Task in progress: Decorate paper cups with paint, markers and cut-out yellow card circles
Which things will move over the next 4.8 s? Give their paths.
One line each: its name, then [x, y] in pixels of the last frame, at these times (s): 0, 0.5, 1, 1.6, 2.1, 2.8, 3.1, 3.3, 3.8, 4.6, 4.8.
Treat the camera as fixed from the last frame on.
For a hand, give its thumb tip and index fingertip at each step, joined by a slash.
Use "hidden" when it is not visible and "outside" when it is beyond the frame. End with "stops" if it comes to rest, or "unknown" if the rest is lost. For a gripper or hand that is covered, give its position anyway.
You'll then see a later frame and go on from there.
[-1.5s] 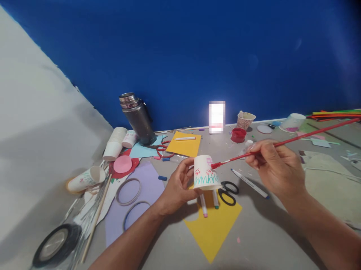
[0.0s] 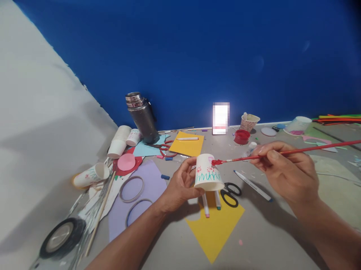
long red paintbrush: [288, 152] [287, 152] [287, 152] [287, 152] [287, 154] [293, 149] [285, 172] [238, 187] [233, 184] [268, 169] [266, 171]
right hand: [267, 151]/[261, 154] [266, 151]/[259, 155] [267, 151]/[261, 154] [267, 153]/[261, 156] [267, 153]/[260, 157] [275, 146]/[270, 151] [247, 158]/[240, 150] [218, 201]/[216, 158] [221, 193]/[210, 164] [252, 169]/[244, 172] [249, 171]/[240, 175]

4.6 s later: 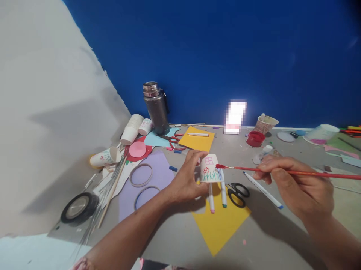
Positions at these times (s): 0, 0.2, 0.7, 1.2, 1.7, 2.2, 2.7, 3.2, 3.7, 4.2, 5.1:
long red paintbrush: [290, 173] [287, 174] [290, 174] [291, 172] [293, 171] [294, 172] [294, 173] [298, 171] stops
right hand: [270, 171]/[261, 172] [267, 172]/[256, 176] [265, 172]/[254, 177] [268, 171]/[259, 176] [271, 170]/[261, 172] [270, 170]/[259, 174] [268, 172]/[258, 178] [271, 172]/[261, 177] [273, 173]/[262, 178] [266, 175]/[257, 183] [274, 172]/[264, 176]

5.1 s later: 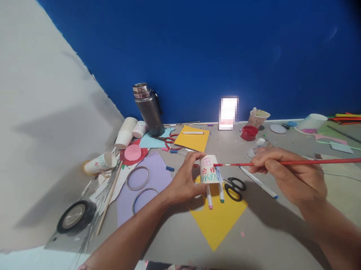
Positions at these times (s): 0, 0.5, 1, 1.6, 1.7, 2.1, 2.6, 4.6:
long red paintbrush: [288, 163] [287, 161] [285, 162] [282, 169] [282, 169] [283, 169] [283, 169] [307, 159]
right hand: [266, 163]/[256, 168] [266, 163]/[257, 167] [270, 164]/[259, 167] [261, 168]/[252, 176] [261, 168]/[252, 177] [261, 167]/[253, 175] [259, 168]/[252, 176] [258, 147]/[252, 146]

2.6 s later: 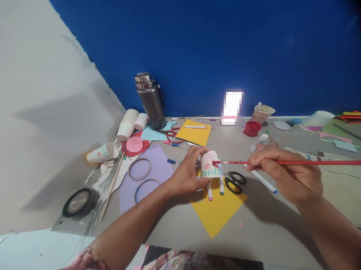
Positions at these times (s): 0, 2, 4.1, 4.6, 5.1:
decorated white paper cup: [212, 164] [211, 157] hidden [168, 175] [184, 154]
long red paintbrush: [288, 163] [312, 155] [266, 95] [256, 88] [256, 88]
left hand: [208, 180]/[212, 154] [210, 173]/[207, 147] unknown
right hand: [261, 162]/[254, 169] [261, 141]/[255, 140] [258, 102]/[259, 110] [259, 114]/[258, 121] [223, 181]/[218, 184]

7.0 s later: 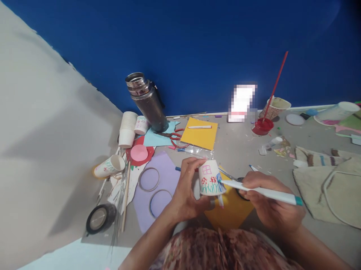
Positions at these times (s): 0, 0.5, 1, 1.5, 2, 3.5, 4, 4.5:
white marker with green end: [261, 191] [257, 190] [258, 191] [256, 191] [256, 190] [254, 189] [252, 191] [257, 188]

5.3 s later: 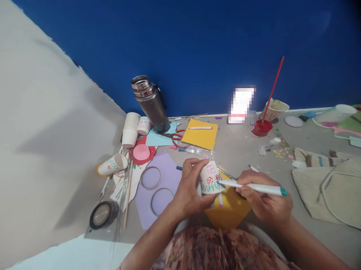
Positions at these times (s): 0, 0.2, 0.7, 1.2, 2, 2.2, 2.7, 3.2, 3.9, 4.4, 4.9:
white marker with green end: [252, 187] [249, 188] [245, 187] [242, 187] [241, 191] [240, 191] [239, 189] [240, 186] [246, 185] [245, 187] [243, 189]
right hand: [240, 185]/[237, 187] [237, 186]/[234, 188] [235, 185]/[232, 189] [232, 186]/[229, 189] [232, 189]/[229, 192] [229, 190]/[227, 193] [229, 187]/[227, 191] [232, 183]/[229, 188] [234, 183]/[232, 187] [235, 184]/[232, 189] [232, 187]/[229, 191]

